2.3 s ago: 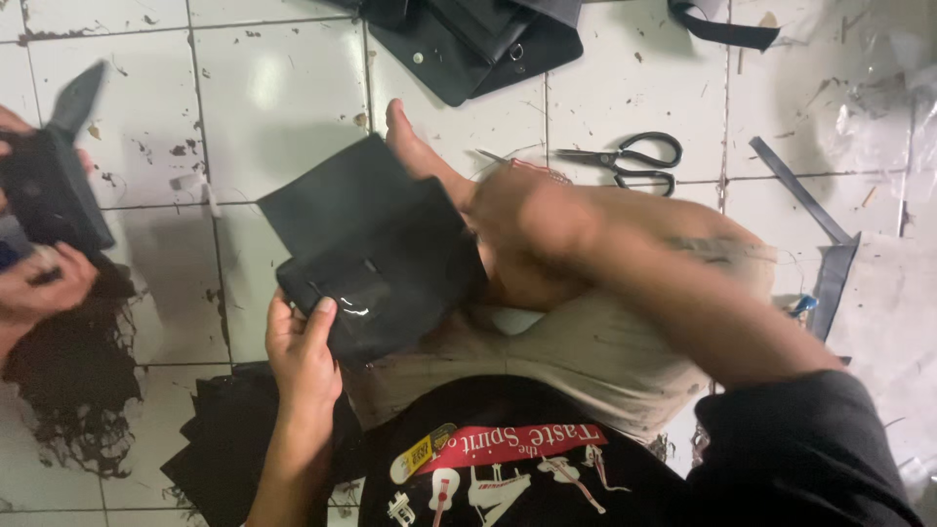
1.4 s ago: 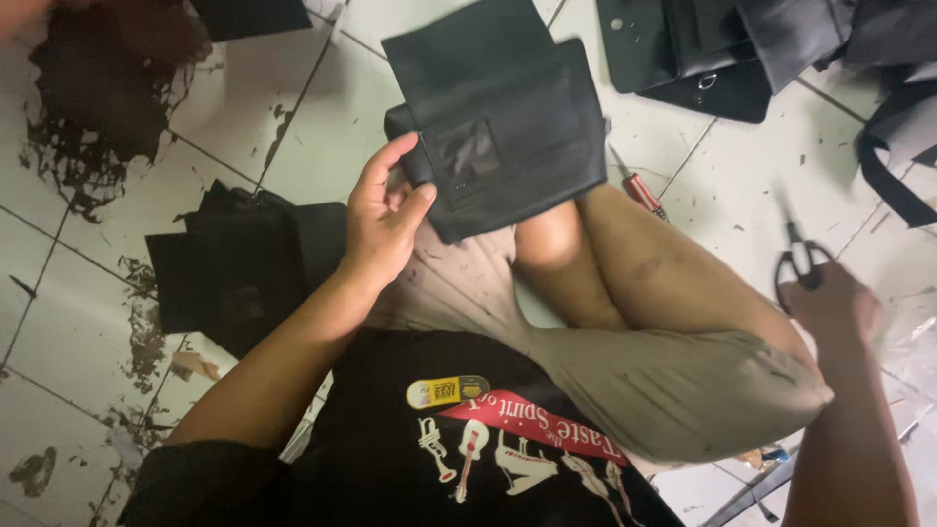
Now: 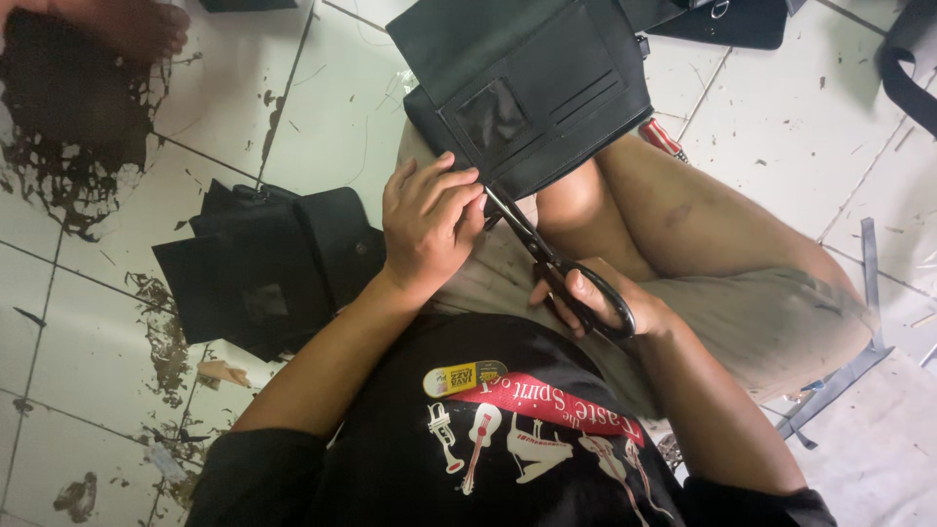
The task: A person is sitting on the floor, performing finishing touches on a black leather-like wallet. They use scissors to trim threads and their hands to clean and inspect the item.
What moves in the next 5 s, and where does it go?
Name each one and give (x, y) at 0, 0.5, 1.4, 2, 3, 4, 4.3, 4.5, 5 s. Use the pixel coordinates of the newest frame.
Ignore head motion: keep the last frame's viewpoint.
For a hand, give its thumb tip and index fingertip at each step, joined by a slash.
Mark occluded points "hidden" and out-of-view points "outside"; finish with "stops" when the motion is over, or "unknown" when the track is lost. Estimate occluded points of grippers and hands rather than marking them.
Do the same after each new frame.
black leather wallet: (520, 88) (522, 85) (521, 84) (523, 85) (523, 86) (513, 97) (490, 100) (466, 94) (471, 89)
black scissors: (553, 263) (545, 260) (555, 258) (559, 256) (551, 251) (728, 56) (702, 63) (746, 91) (807, 98)
left hand: (483, 193)/(481, 191) (482, 192)/(481, 193) (464, 193)/(462, 203) (482, 198)/(474, 169) (478, 191)/(472, 188) (448, 176)/(438, 153) (491, 131)/(496, 72) (465, 122)/(461, 64) (523, 216)/(507, 122)
right hand: (568, 273)/(533, 305) (547, 290)/(527, 285) (577, 274)/(530, 299) (577, 271)/(531, 299) (571, 258)/(523, 291) (622, 99)/(645, 67) (647, 77)/(668, 62) (735, 127)/(757, 98) (758, 130)/(789, 129)

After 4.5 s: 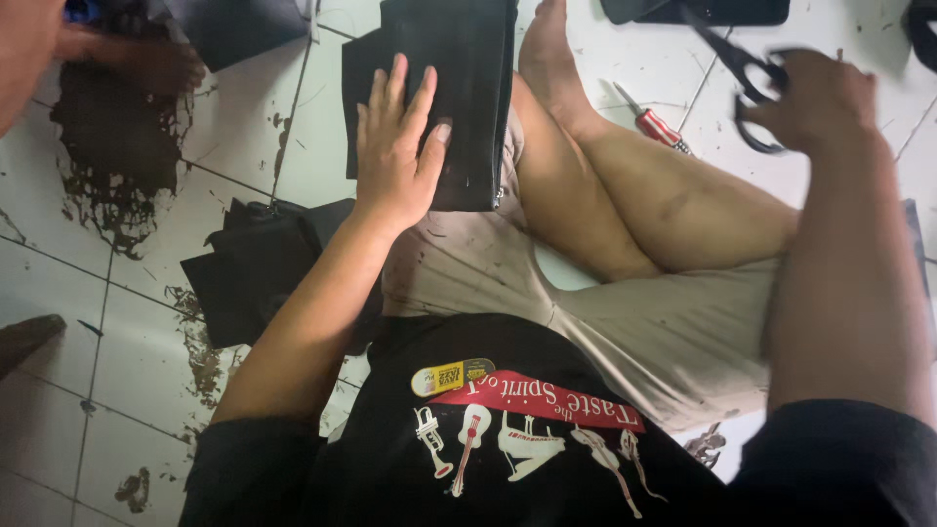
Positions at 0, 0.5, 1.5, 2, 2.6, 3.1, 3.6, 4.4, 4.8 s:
black leather wallet: (439, 100) (431, 95) (431, 112) (417, 110) (437, 220) stops
black scissors: (744, 69) (814, 70) (642, 117) (593, 151) (655, 187) (625, 215) (619, 204) (608, 196) (682, 165)
left hand: (440, 126)/(431, 72) (495, 215)/(471, 123) (483, 208)/(486, 208) (501, 203)/(505, 163) (508, 158)/(496, 164) (501, 157)/(517, 176) (497, 160)/(479, 147) (500, 160)/(482, 149) (535, 174)/(522, 169)
right hand: (739, 108)/(764, 76) (768, 109)/(803, 105) (568, 157)/(575, 152) (523, 182)/(547, 162) (619, 224)/(661, 186) (610, 260)/(684, 232) (615, 254)/(694, 222) (597, 225)/(675, 205) (642, 190)/(645, 195)

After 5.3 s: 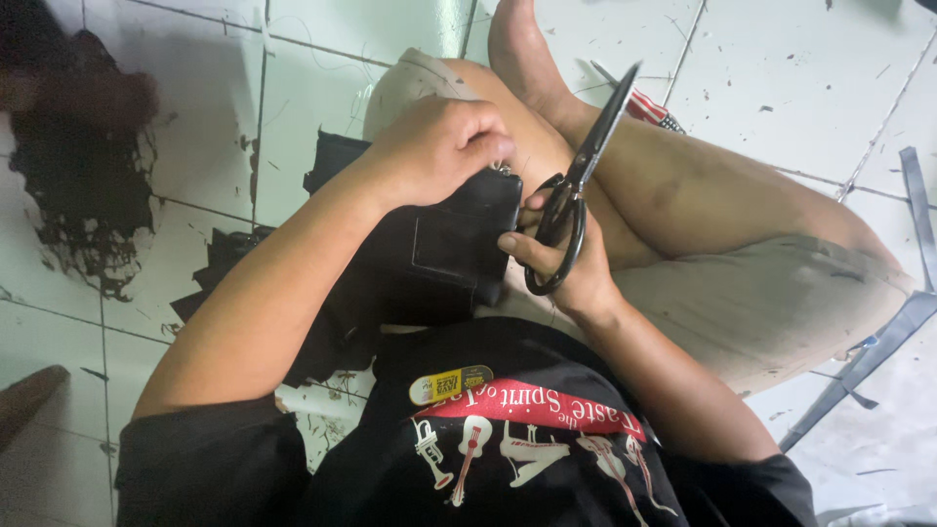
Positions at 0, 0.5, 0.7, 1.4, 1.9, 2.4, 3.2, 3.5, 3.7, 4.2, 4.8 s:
black leather wallet: (432, 242) (430, 247) (436, 258) (425, 272) (422, 281) (426, 281) (424, 282) (423, 262) (409, 238) (412, 243) (454, 182)
black scissors: (575, 184) (576, 183) (574, 191) (591, 254) (560, 252) (560, 258) (564, 248) (564, 199) (571, 166) (536, 151) (647, 136)
left hand: (507, 142)/(490, 160) (530, 155)/(463, 172) (530, 194)/(520, 197) (490, 223)/(495, 208) (478, 244)/(486, 221) (485, 242)/(491, 222) (490, 233)/(491, 217) (501, 190)/(498, 173) (438, 114)/(448, 97) (374, 140)/(375, 113) (360, 212)/(359, 184)
right hand: (504, 239)/(532, 206) (498, 243)/(531, 211) (494, 248)/(527, 214) (564, 305)/(613, 251) (544, 304)/(585, 244) (546, 315)/(581, 262) (553, 297)/(597, 258) (497, 260)/(527, 216) (501, 212)/(533, 195) (471, 212)/(503, 176) (560, 167)/(594, 146)

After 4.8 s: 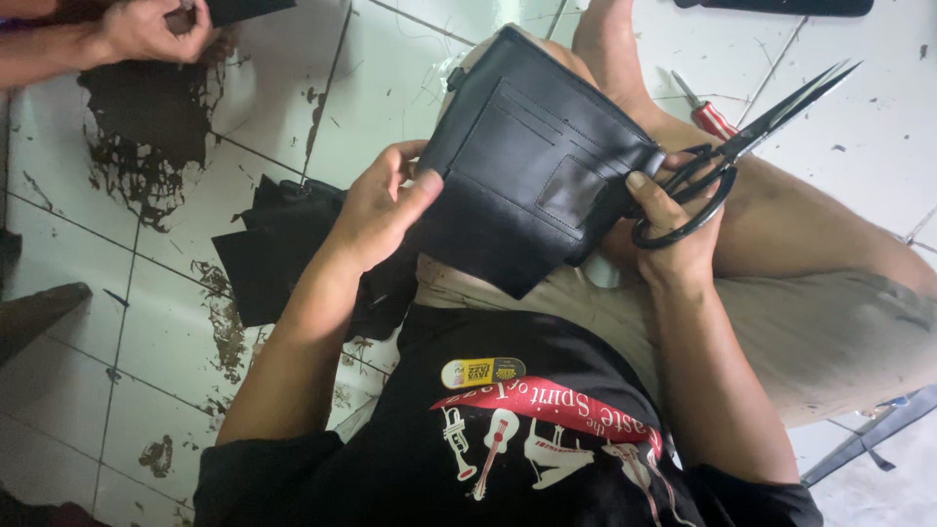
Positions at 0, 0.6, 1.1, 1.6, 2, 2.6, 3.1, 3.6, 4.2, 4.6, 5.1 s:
black leather wallet: (524, 164) (513, 169) (545, 144) (542, 209) (519, 230) (522, 236) (524, 237) (519, 236) (515, 227) (531, 236) (532, 257)
black scissors: (728, 151) (870, 106) (850, 112) (675, 119) (680, 194) (616, 215) (617, 216) (694, 173) (825, 132) (760, 138) (666, 183)
left hand: (431, 175)/(428, 150) (441, 170)/(440, 131) (468, 214)/(453, 189) (564, 219)/(576, 140) (558, 137)/(566, 113) (539, 145)/(551, 144) (549, 141)/(563, 148) (549, 140)/(563, 140) (534, 151)/(548, 131) (559, 186)/(562, 172) (582, 195)/(574, 188)
right hand: (632, 168)/(668, 154) (850, 145)/(903, 117) (669, 191)/(696, 164) (561, 197)/(580, 161) (640, 218)/(651, 190) (626, 226)/(646, 216) (619, 221)/(641, 212) (679, 190)/(713, 186) (819, 173)/(849, 162) (678, 172)/(674, 164) (585, 219)/(612, 196)

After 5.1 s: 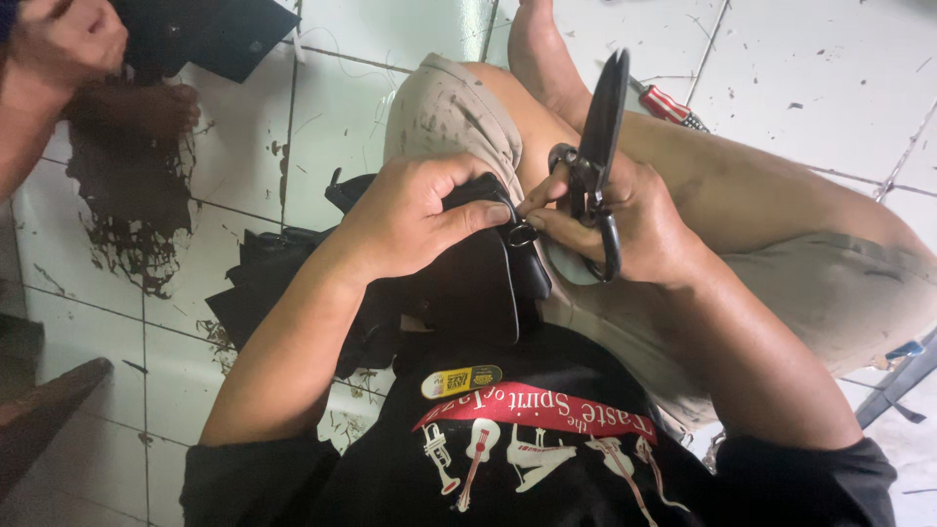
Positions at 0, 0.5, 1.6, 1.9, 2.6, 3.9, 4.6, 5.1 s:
black leather wallet: (476, 271) (472, 271) (472, 259) (464, 282) (456, 293) (424, 265) (464, 180) (538, 228)
black scissors: (593, 176) (571, 208) (631, 174) (602, 238) (579, 257) (784, 97) (800, 129) (800, 129)
red-handled screwdriver: (663, 104) (663, 104) (663, 104) (663, 104) (663, 104) (663, 104) (658, 23) (588, 125)
left hand: (507, 204)/(502, 198) (514, 192)/(502, 193) (498, 183)/(494, 188) (485, 210)/(490, 193) (493, 210)/(499, 199) (414, 189)/(414, 165) (372, 109)/(369, 70) (539, 165)/(523, 114)
right hand: (524, 224)/(544, 197) (531, 209)/(544, 188) (574, 194)/(594, 171) (578, 248)/(638, 238) (590, 246)/(610, 220) (812, 119)/(836, 106) (680, 43)/(668, 33) (546, 132)/(565, 105)

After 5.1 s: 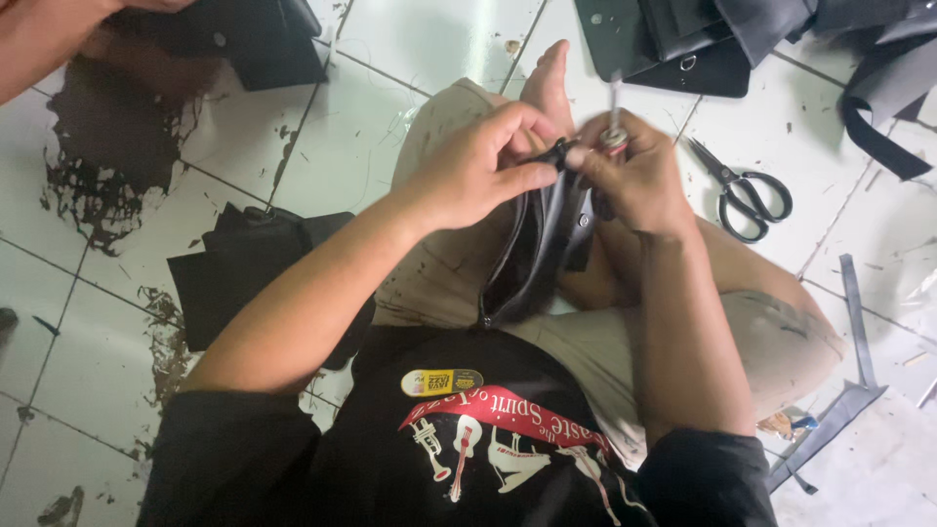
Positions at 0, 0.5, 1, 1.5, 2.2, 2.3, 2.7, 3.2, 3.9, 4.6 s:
black leather wallet: (539, 234) (543, 227) (573, 182) (527, 240) (518, 323) (516, 321) (515, 314) (526, 316) (490, 220) (474, 204)
red-handled screwdriver: (615, 135) (643, 146) (709, 204) (738, 266) (582, 290) (576, 281) (567, 271) (576, 266) (653, 127) (638, 171)
left hand: (555, 175)/(549, 132) (487, 222)/(506, 157) (441, 195)/(455, 179) (458, 196)/(482, 172) (543, 273)/(564, 232) (551, 260)/(568, 220) (543, 262)/(552, 228) (561, 264)/(565, 230) (401, 118)/(413, 96) (407, 77)/(420, 68)
right hand: (559, 157)/(577, 140) (568, 185)/(602, 145) (687, 168)/(689, 166) (682, 252)/(689, 234) (583, 308)/(564, 270) (575, 295)/(557, 265) (570, 286)/(567, 259) (583, 283)/(582, 258) (661, 146)/(653, 127) (664, 94)/(665, 72)

